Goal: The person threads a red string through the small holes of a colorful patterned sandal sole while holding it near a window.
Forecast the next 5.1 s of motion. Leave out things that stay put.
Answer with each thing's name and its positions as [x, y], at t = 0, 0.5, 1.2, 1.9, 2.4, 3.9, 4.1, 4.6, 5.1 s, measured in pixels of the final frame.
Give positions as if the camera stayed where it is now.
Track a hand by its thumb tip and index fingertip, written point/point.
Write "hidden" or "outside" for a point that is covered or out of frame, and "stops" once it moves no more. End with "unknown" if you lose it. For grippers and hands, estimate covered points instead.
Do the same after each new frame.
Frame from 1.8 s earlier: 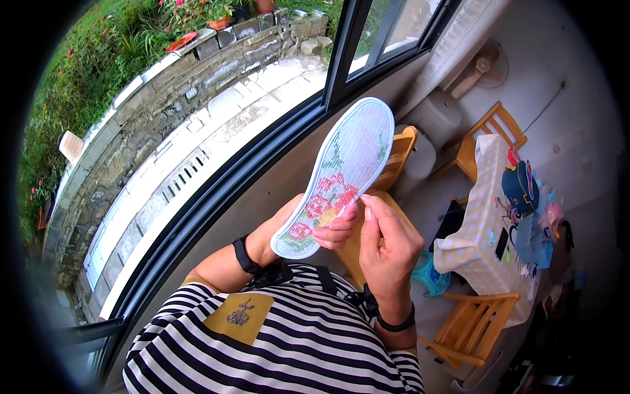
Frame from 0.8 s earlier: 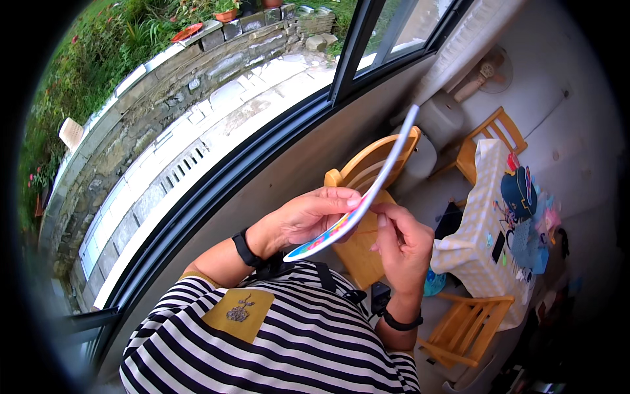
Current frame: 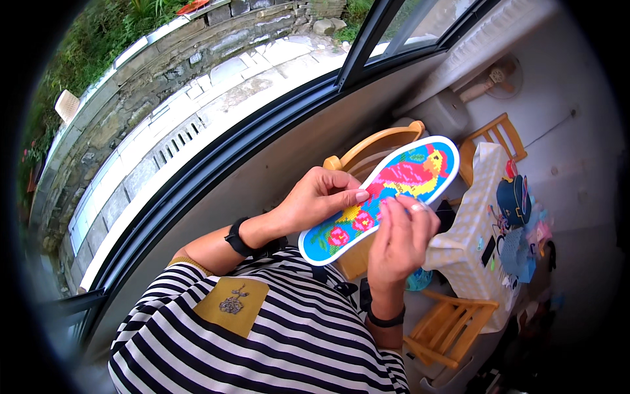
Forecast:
colorful embroidered insole: [380, 199] [353, 162] [324, 136] [370, 192] [379, 185] [137, 106] [257, 120] [347, 172] [351, 173]
red thread with needle: hidden [391, 207] [377, 198] [364, 190] [351, 227] [304, 177] hidden hidden hidden
left hand: [365, 196]/[367, 203] [334, 160]/[334, 165] [300, 136]/[305, 140] [350, 190]/[356, 195] [352, 202]/[359, 192] [143, 93]/[147, 89] [256, 112]/[274, 118] [345, 187]/[359, 212] [345, 184]/[356, 214]
right hand: [391, 209]/[395, 201] [456, 226]/[448, 217] [463, 234]/[465, 224] [376, 206]/[375, 191] [374, 207]/[374, 197] [488, 268]/[489, 264] [465, 229]/[465, 222] [375, 207]/[377, 191] [380, 209]/[379, 196]

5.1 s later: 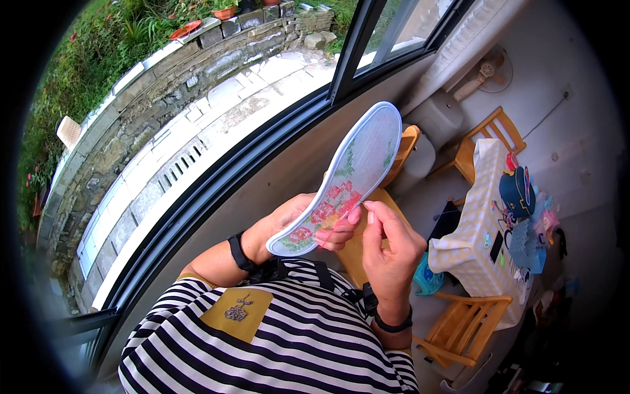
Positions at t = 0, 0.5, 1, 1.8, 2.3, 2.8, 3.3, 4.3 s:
colorful embroidered insole: [344, 183] [370, 212] [369, 222] [368, 221] [368, 221] [369, 221] [369, 211] [157, 117]
left hand: [339, 194]/[352, 222] [354, 208]/[361, 217] [357, 215]/[357, 229] [356, 214]/[355, 228] [357, 214]/[356, 228] [355, 214]/[356, 227] [356, 214]/[358, 220] [152, 126]/[157, 125]
right hand: [374, 215]/[372, 202] [373, 222]/[371, 212] [366, 234]/[373, 214] [364, 232]/[375, 211] [361, 236]/[372, 214] [364, 234]/[373, 213] [367, 213]/[369, 204] [508, 269]/[507, 264]

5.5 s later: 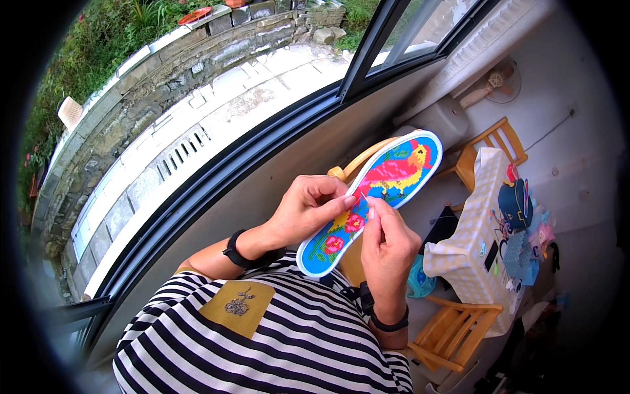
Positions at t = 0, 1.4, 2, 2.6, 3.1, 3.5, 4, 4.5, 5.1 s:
colorful embroidered insole: [368, 195] [360, 240] [215, 110] [321, 165] [338, 183] [344, 183] [376, 222] [368, 212] [323, 151]
red thread with needle: [363, 197] [315, 240] [341, 178] hidden hidden hidden hidden hidden [375, 197]
left hand: [352, 200]/[350, 209] [336, 229]/[348, 218] [211, 119]/[220, 114] [321, 172]/[339, 191] [340, 193]/[350, 223] [341, 194]/[353, 221] [363, 218]/[364, 230] [356, 209]/[357, 217] [302, 151]/[306, 156]
right hand: [374, 212]/[374, 197] [369, 215]/[365, 218] [468, 242]/[467, 240] [414, 213]/[416, 203] [374, 215]/[372, 202] [376, 217]/[375, 203] [372, 234]/[379, 218] [384, 221]/[386, 210] [453, 231]/[451, 222]

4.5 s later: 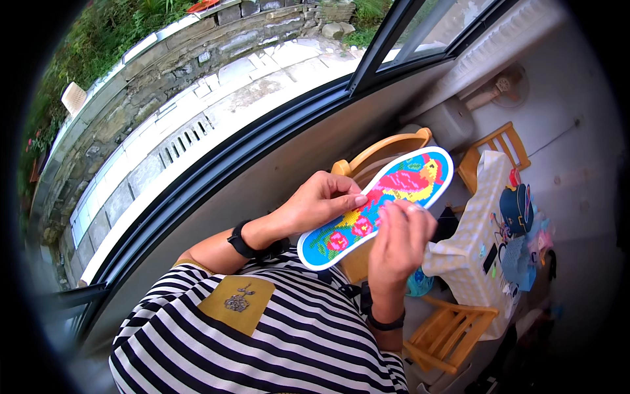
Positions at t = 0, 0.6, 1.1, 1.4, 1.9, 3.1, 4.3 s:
colorful embroidered insole: [376, 205] [333, 141] [261, 97] [371, 182] [376, 196] [389, 228] [203, 90]
red thread with needle: hidden [384, 191] [327, 168] [340, 174] [374, 189] [375, 221] [325, 152]
left hand: [365, 201]/[364, 209] [312, 140]/[315, 146] [243, 105]/[247, 107] [354, 177]/[354, 184] [360, 194]/[362, 199] [363, 218]/[375, 207] [198, 96]/[208, 89]
right hand: [392, 214]/[395, 203] [460, 228]/[458, 219] [491, 248]/[492, 242] [392, 208]/[394, 191] [386, 206]/[386, 191] [414, 213]/[409, 213] [495, 261]/[496, 260]

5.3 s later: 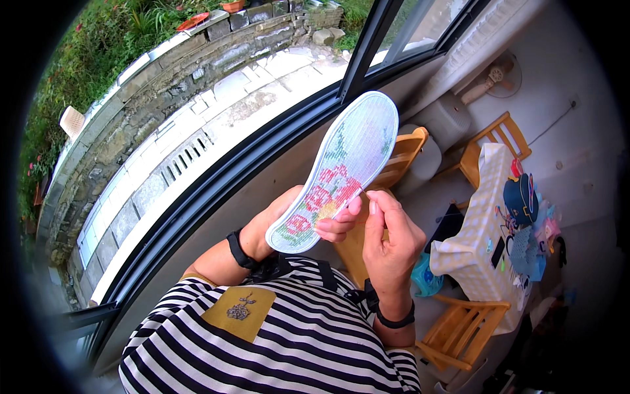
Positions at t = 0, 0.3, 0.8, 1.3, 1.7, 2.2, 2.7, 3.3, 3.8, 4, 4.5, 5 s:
colorful embroidered insole: [337, 173] [337, 174] [370, 209] [369, 211] [374, 209] [335, 199] [406, 264] [348, 280] [361, 230] [358, 204] [332, 280] [343, 298]
red thread with needle: hidden hidden hidden hidden hidden [312, 171] [362, 218] [422, 276] [411, 262] [396, 236] [404, 280] [421, 273]
left hand: [340, 184]/[354, 212] [339, 186]/[352, 213] [354, 209]/[361, 219] [358, 207]/[360, 215] [361, 213]/[362, 218] [219, 124]/[225, 125] [400, 275]/[407, 271] [351, 282]/[347, 280] [346, 229]/[364, 215] [343, 201]/[358, 197] [315, 283]/[359, 280] [328, 303]/[374, 306]
right hand: [375, 205]/[377, 192] [376, 208]/[375, 196] [379, 221]/[376, 212] [415, 214]/[421, 205] [373, 212]/[375, 207] [497, 250]/[498, 247] [429, 221]/[427, 215] [515, 250]/[515, 247] [480, 265]/[482, 261] [454, 282]/[455, 281] [471, 273]/[471, 268] [476, 248]/[477, 240]

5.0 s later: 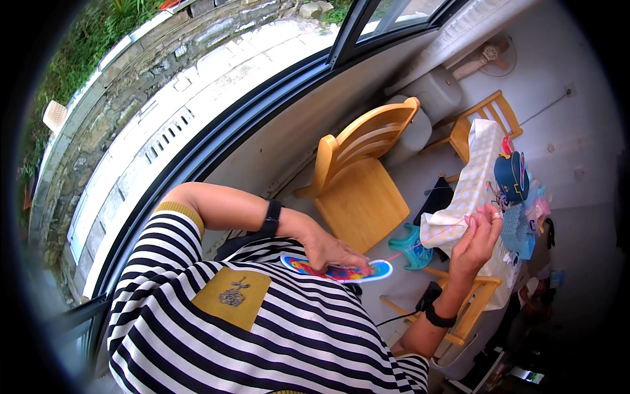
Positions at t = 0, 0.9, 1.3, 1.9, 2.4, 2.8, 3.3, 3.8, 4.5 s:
colorful embroidered insole: [337, 271] [353, 196] [314, 153] [388, 175] [406, 200] [387, 202] [381, 208] [383, 215] [282, 71]
red thread with needle: [418, 243] [433, 207] [415, 203] [410, 215] [413, 201] [395, 199] [393, 204] [397, 213] [317, 135]
left hand: [321, 276]/[369, 278] [347, 195]/[339, 190] [304, 156]/[300, 148] [385, 194]/[392, 180] [409, 209]/[405, 211] [391, 204]/[388, 207] [382, 213]/[383, 216] [380, 220]/[388, 215] [263, 84]/[257, 94]
right hand: [475, 219]/[475, 211] [500, 232]/[501, 226] [516, 269]/[519, 267] [449, 214]/[461, 199] [435, 202]/[443, 180] [399, 206]/[401, 190] [409, 203]/[410, 199] [449, 195]/[445, 191] [500, 293]/[502, 293]

